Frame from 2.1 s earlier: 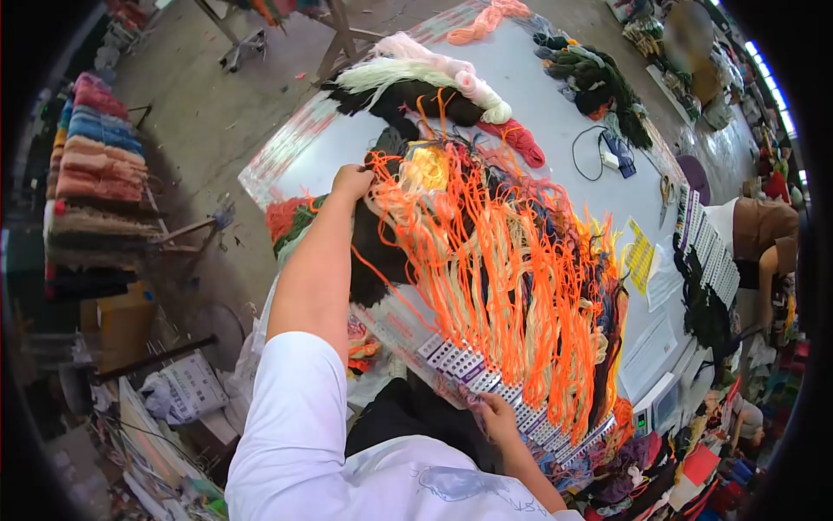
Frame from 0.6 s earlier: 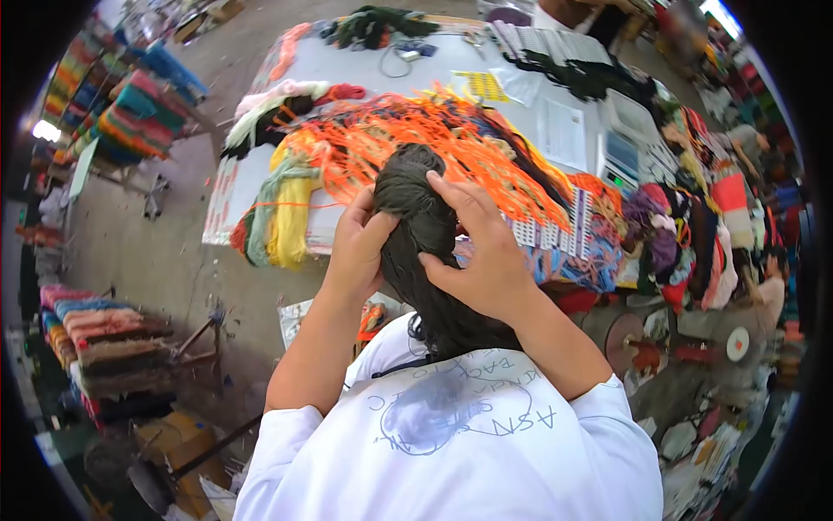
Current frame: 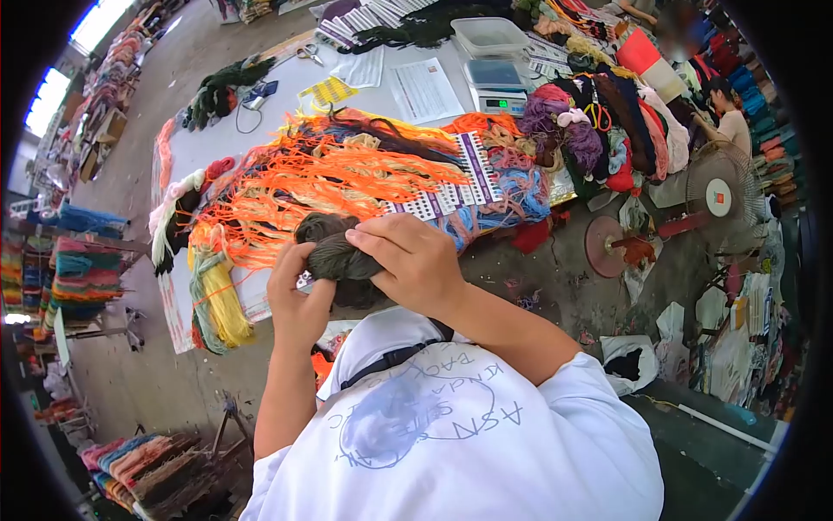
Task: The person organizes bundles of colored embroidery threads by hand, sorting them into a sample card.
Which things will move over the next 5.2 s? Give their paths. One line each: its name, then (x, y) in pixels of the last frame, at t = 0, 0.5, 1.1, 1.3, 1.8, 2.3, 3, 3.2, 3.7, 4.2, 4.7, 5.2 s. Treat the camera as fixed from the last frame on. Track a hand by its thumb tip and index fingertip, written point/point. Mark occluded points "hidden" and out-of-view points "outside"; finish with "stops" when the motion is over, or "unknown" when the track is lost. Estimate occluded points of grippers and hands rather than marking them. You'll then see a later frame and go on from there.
dark green thread skein: (338, 253) (354, 218) (353, 228) (398, 204) (321, 243) (226, 305) (185, 370) (190, 376) (180, 374) (176, 375) (184, 350) (235, 357)
dark green thread strand: hidden hidden hidden hidden hidden hidden hidden hidden hidden (171, 377) (176, 355) hidden
left hand: (322, 277)/(319, 250) (357, 249)/(343, 223) (354, 246)/(347, 233) (359, 264)/(385, 246) (296, 308)/(312, 286) (220, 309)/(237, 269) (158, 367)/(177, 321) (160, 373)/(181, 330) (180, 371)/(181, 337) (183, 373)/(179, 342) (194, 353)/(199, 325) (183, 379)/(185, 379)
right hand: (374, 264)/(358, 237) (386, 217)/(377, 198) (374, 215)/(359, 194) (416, 151)/(399, 150) (338, 252)/(336, 247) (285, 316)/(254, 287) (198, 358)/(200, 352) (201, 358)/(204, 355) (203, 360)/(206, 360) (199, 364)/(200, 365) (203, 347)/(205, 350) (573, 138)/(567, 137)

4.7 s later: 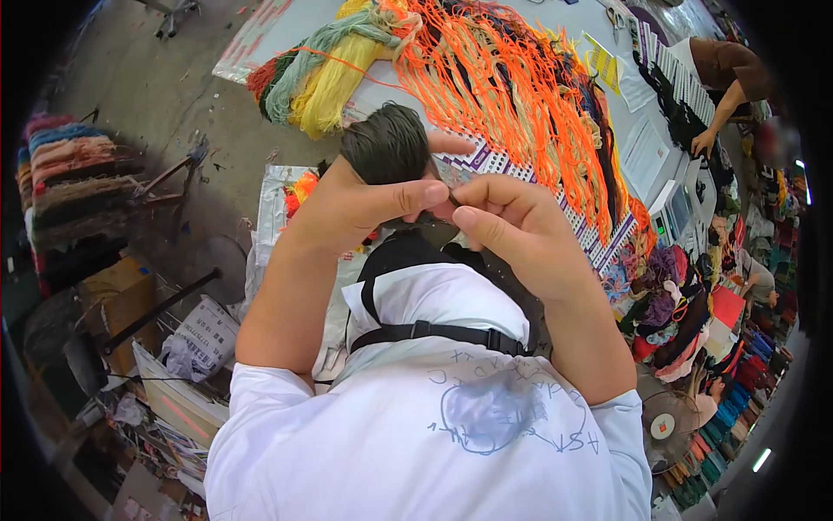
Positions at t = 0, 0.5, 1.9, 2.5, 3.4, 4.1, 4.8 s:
dark green thread skein: (387, 146) (306, 149) (394, 131) (397, 122) (413, 114) (412, 90) (424, 108)
dark green thread strand: (445, 186) hidden (514, 152) (512, 152) (508, 151) (386, 78) (386, 78)
left hand: (442, 196)/(454, 148) (218, 118)/(224, 122) (423, 137)/(425, 132) (434, 132)/(433, 134) (442, 128)/(439, 125) (427, 86)/(438, 87) (437, 105)/(451, 113)
right hand: (469, 208)/(456, 208) (672, 318)/(670, 312) (444, 136)/(444, 138) (441, 136)/(443, 136) (449, 134)/(451, 125) (439, 112)/(442, 108) (448, 119)/(445, 120)

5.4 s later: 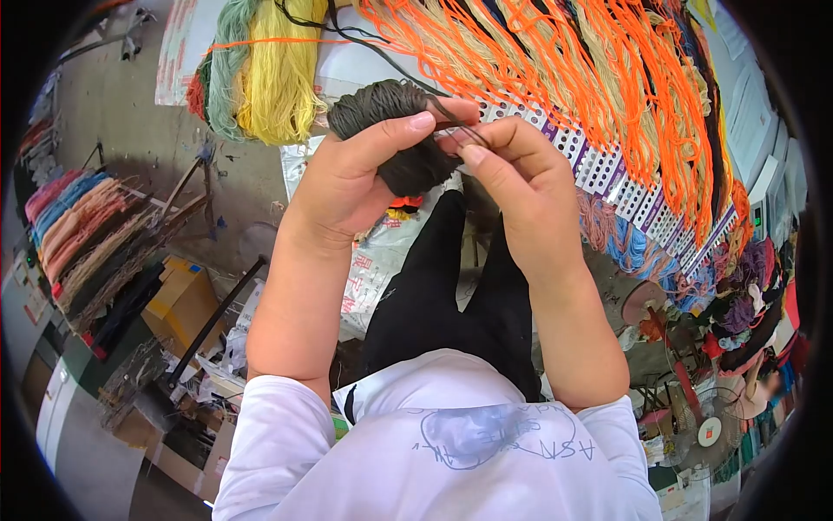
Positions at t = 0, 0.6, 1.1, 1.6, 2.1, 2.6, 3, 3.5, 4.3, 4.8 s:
dark green thread skein: (387, 124) (255, 134) (421, 107) (419, 97) (439, 100) (289, 88) (424, 113) (430, 105) (438, 107) (439, 108)
dark green thread strand: (458, 124) (587, 120) (617, 123) (606, 118) (601, 120) (424, 15) stops
left hand: (412, 113)/(460, 109) (192, 115)/(202, 112) (473, 119)/(478, 121) (454, 98)/(455, 102) (482, 117)/(475, 113) (253, 19)/(252, 11) (453, 91)/(495, 94) (468, 110)/(495, 100) (493, 132)/(503, 92) (493, 139)/(504, 99)
right hand: (468, 152)/(466, 152) (754, 301)/(754, 288) (494, 118)/(496, 119) (501, 129)/(507, 113) (502, 127)/(507, 115) (511, 121)/(515, 113) (472, 134)/(467, 132) (500, 147)/(489, 140) (522, 146)/(512, 148) (509, 163)/(512, 164)

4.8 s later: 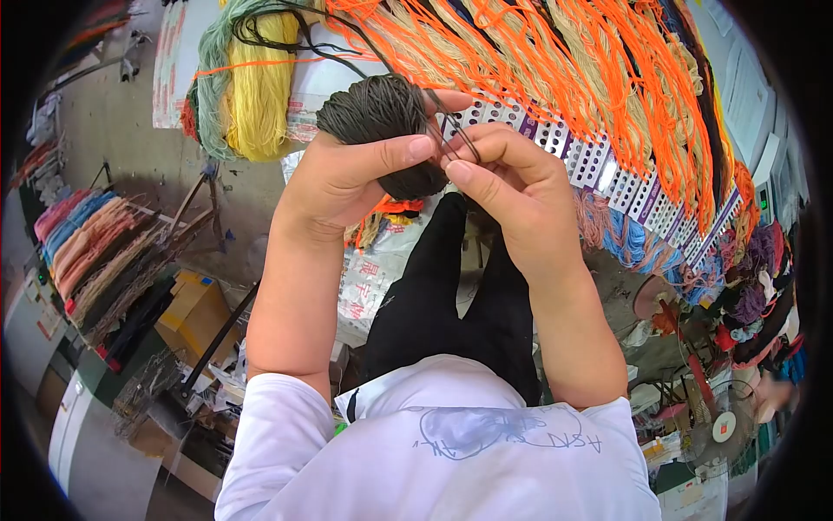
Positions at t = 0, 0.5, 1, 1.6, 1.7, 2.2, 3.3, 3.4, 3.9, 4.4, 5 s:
dark green thread skein: (377, 120) (272, 156) (406, 111) (426, 101) (409, 98) (433, 103) (398, 141) (396, 128) (409, 128) (279, 150) (429, 107)
dark green thread strand: (458, 130) (576, 201) (610, 128) (604, 125) (605, 129) (604, 131) hidden hidden hidden hidden hidden
dark green thread strand: hidden hidden hidden hidden hidden hidden (450, 134) (457, 135) (478, 141) (568, 117) (623, 108)
left hand: (430, 144)/(450, 100) (184, 152)/(182, 164) (457, 120)/(462, 110) (474, 113)/(471, 119) (444, 98)/(446, 98) (479, 117)/(473, 118) (414, 110)/(460, 109) (417, 113)/(463, 114) (436, 114)/(474, 108) (179, 120)/(177, 126) (483, 121)/(486, 123)
right hand: (454, 166)/(460, 166) (746, 263)/(743, 257) (502, 119)/(501, 118) (487, 131)/(488, 120) (496, 133)/(500, 115) (501, 125)/(502, 114) (467, 145)/(459, 149) (475, 143)/(467, 148) (478, 157)/(476, 157) (744, 300)/(744, 290) (507, 119)/(509, 122)

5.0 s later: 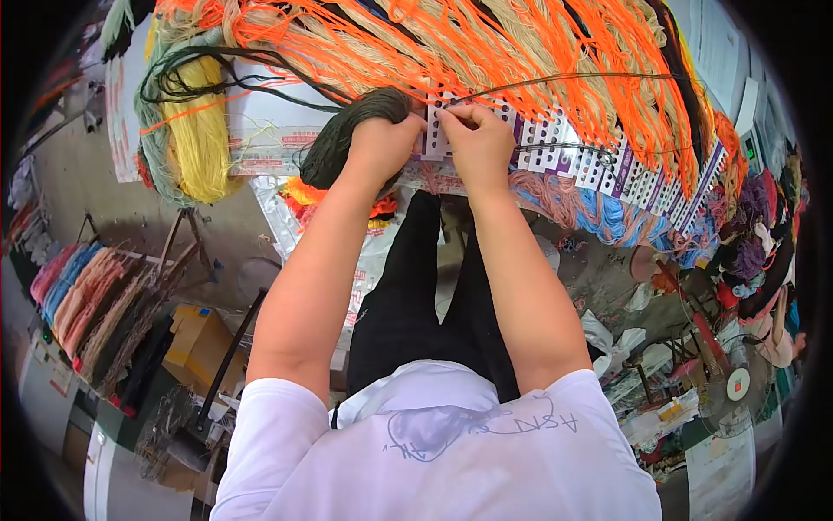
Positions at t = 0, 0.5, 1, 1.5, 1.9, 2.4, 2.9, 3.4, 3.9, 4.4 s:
dark green thread skein: (358, 120) (376, 109) (363, 117) (216, 152) (331, 149) (334, 139) (334, 136) (328, 135) (306, 141) (306, 117)
dark green thread strand: (573, 76) (561, 77) (554, 84) (310, 86) hidden hidden hidden hidden hidden hidden
dark green thread strand: hidden hidden hidden hidden hidden (391, 145) (398, 150) (393, 148) (456, 188) hidden
left hand: (417, 122)/(423, 122) (426, 110)/(427, 115) (412, 115)/(411, 106) (142, 94)/(146, 89) (354, 122)/(396, 112) (371, 140)/(398, 106) (381, 151)/(402, 98) (391, 158)/(396, 86) (281, 154)/(285, 152) (339, 107)/(350, 94)
right hand: (442, 115)/(446, 116) (444, 134)/(442, 119) (453, 122)/(456, 114) (462, 118)/(465, 107) (379, 168)/(383, 144) (411, 161)/(405, 165) (416, 179)/(415, 173) (412, 177)/(406, 170) (566, 190)/(557, 182) (632, 181)/(632, 170)

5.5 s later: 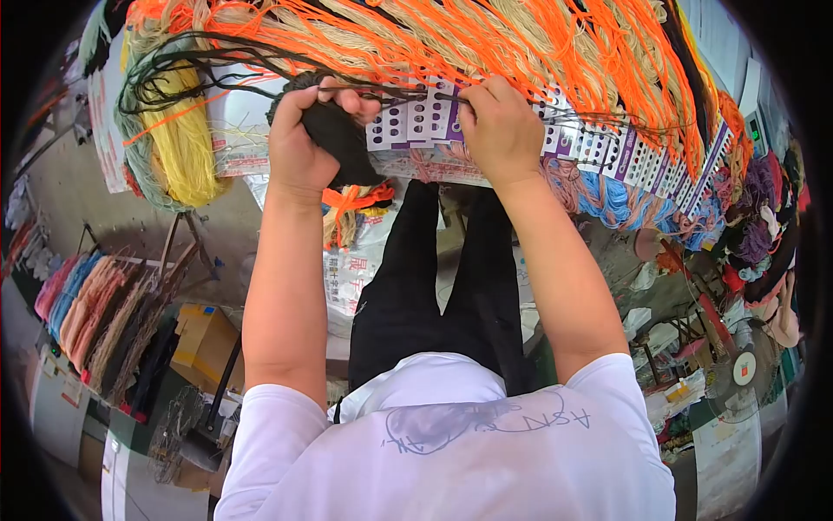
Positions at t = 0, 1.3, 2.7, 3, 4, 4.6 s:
dark green thread skein: (328, 128) (326, 164) (333, 157) (342, 153) (375, 120) (281, 185)
dark green thread strand: hidden hidden (426, 148) (442, 162) (471, 152) (575, 212)
left hand: (319, 89)/(335, 84) (335, 112)/(415, 89) (375, 145)/(398, 72) (391, 148)/(412, 68) (467, 168)/(424, 31) (163, 203)/(179, 208)
right hand: (470, 108)/(469, 99) (409, 176)/(399, 157) (442, 183)/(434, 170) (428, 191)/(429, 168) (488, 187)/(473, 179) (722, 230)/(718, 227)

